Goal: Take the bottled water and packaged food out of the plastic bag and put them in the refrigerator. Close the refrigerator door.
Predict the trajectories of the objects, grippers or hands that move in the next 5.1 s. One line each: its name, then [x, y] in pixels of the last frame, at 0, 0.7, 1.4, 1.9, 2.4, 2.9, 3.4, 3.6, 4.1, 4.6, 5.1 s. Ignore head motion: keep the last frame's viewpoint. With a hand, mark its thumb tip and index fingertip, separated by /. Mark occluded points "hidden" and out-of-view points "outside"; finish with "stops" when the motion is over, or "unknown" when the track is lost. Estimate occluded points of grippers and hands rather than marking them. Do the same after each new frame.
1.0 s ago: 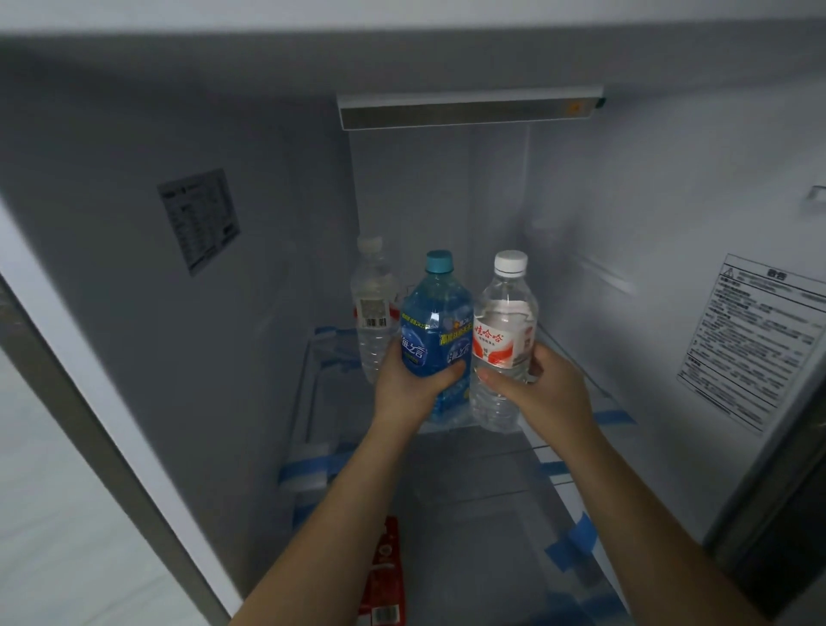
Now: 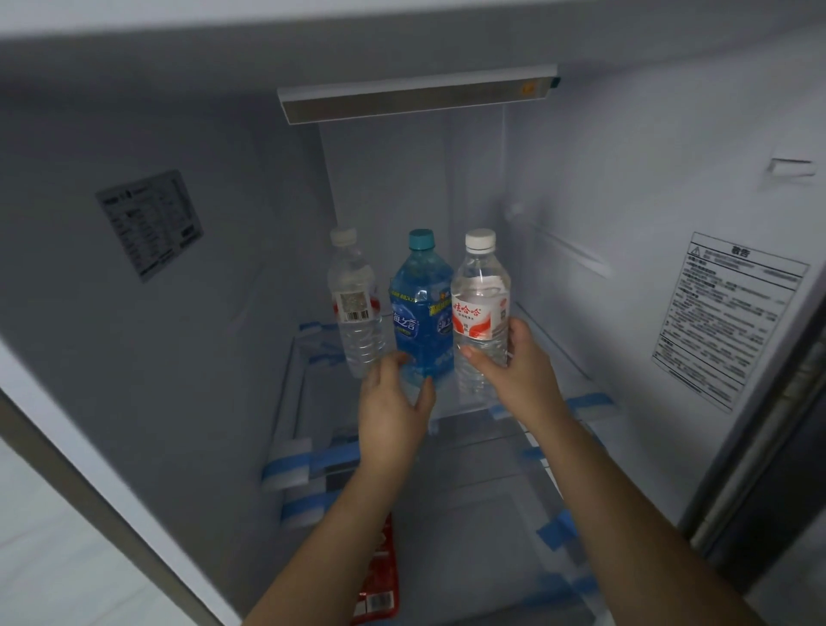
blue drink bottle with teal cap: [423, 311] [421, 296] [405, 293] [405, 293] [405, 293] [405, 293] [405, 293] [405, 293] [405, 293] hidden hidden
clear water bottle with red-white label: [480, 316] [469, 313] [440, 299] stops
left hand: [428, 381]/[406, 355] [426, 376]/[431, 355] [364, 348]/[352, 343] [390, 332]/[374, 320] [385, 360]/[368, 351] [413, 426]/[393, 376] [514, 532]/[505, 464] [578, 608]/[580, 529] outside outside outside
right hand: [461, 346]/[484, 322] [456, 344]/[479, 318] [423, 328]/[447, 307] [419, 334]/[443, 307] [422, 338]/[442, 319] [441, 398]/[459, 364] [539, 563]/[561, 504] outside/[628, 571] outside outside outside

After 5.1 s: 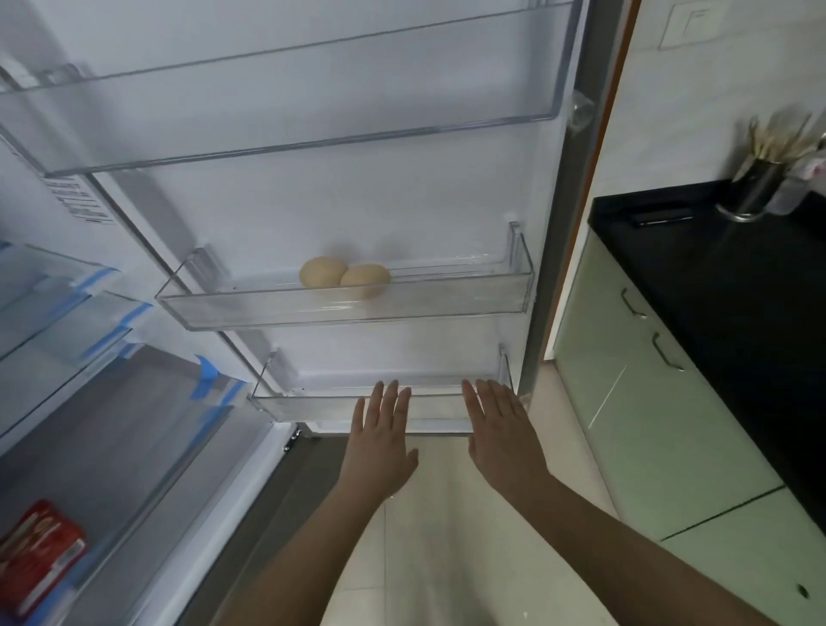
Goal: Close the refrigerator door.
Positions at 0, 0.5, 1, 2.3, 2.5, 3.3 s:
refrigerator door: [336, 207] [345, 247] [320, 327] [63, 557] outside outside
left hand: [416, 450]/[402, 387] [380, 505]/[360, 439] outside/[315, 562] outside outside outside
right hand: [476, 445]/[473, 390] [448, 526]/[443, 463] outside/[370, 586] outside outside outside

